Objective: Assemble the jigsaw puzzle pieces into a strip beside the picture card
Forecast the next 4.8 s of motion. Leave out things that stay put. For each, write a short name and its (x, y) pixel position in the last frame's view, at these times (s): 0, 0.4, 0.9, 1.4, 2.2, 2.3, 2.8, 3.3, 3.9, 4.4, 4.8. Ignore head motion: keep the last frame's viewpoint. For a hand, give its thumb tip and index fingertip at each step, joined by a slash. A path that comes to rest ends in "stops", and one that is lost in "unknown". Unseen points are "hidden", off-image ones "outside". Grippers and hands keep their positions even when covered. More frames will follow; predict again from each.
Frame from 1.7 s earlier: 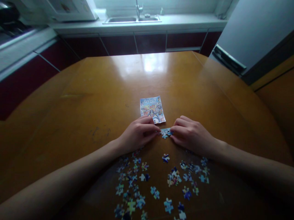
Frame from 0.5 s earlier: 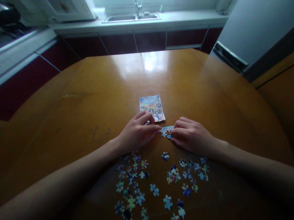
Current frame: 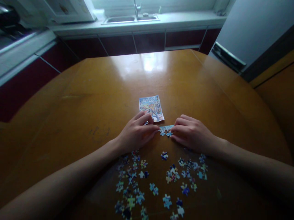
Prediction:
blue jigsaw piece: (169, 134) (170, 139) (188, 136) (196, 151) stops
pale blue patterned jigsaw piece: hidden hidden hidden (204, 145) (174, 148) (167, 143) (162, 131) (167, 132) stops
left hand: (157, 131)/(160, 131) (157, 130)/(160, 130) (153, 128)/(158, 127) (152, 125)/(156, 125) (167, 143)/(169, 140) (166, 140)/(165, 135) (162, 134)/(160, 132) (159, 136)/(166, 134) (160, 139)/(167, 136) stops
right hand: (172, 136)/(174, 136) (173, 142)/(175, 141) (191, 141)/(193, 139) (207, 152)/(203, 153) (178, 145)/(175, 147) (168, 140)/(165, 140) (166, 136)/(166, 136) (171, 133)/(170, 134) (172, 133)/(170, 134) (172, 133)/(171, 135) (173, 137)/(172, 140)

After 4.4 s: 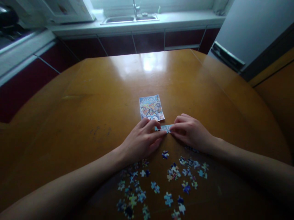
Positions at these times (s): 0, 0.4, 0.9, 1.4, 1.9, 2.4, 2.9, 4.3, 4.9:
left hand: (161, 139)/(168, 134) (161, 139)/(168, 134) (163, 140)/(168, 132) (161, 142)/(165, 136) (161, 143)/(166, 138) (161, 139)/(165, 137) (160, 137)/(164, 135) (133, 131)/(146, 135) (133, 129)/(144, 135)
right hand: (172, 132)/(172, 134) (173, 136)/(173, 139) (175, 126)/(173, 127) (169, 134)/(167, 135) (181, 113)/(180, 119) (178, 114)/(178, 120) (180, 112)/(179, 119) (181, 108)/(180, 116) (181, 108)/(180, 116)

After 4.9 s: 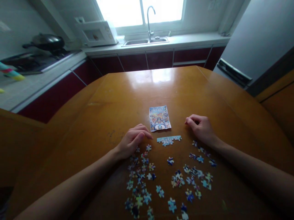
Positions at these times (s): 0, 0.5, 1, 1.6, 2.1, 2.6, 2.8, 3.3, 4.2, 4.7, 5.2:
light blue jigsaw piece: (147, 198) (147, 198) (147, 198) (147, 198) (147, 198) (147, 198) (147, 198) (157, 182) (172, 157) (172, 158) (177, 143)
left hand: (145, 134)/(153, 141) (147, 133)/(153, 139) (146, 131)/(153, 138) (150, 148)/(153, 147) (140, 160)/(143, 159) (138, 181)/(140, 180) (146, 201)/(150, 197) (150, 198)/(149, 201) (170, 160)/(170, 156) (173, 165)/(169, 159) (167, 152)/(168, 148)
right hand: (187, 119)/(186, 125) (187, 119)/(185, 123) (204, 149)/(201, 149) (210, 185)/(204, 186) (184, 164)/(183, 167) (187, 143)/(187, 145) (189, 139)/(189, 141) (191, 139)/(190, 141) (175, 162)/(175, 161) (176, 165)/(174, 159) (182, 148)/(180, 147)

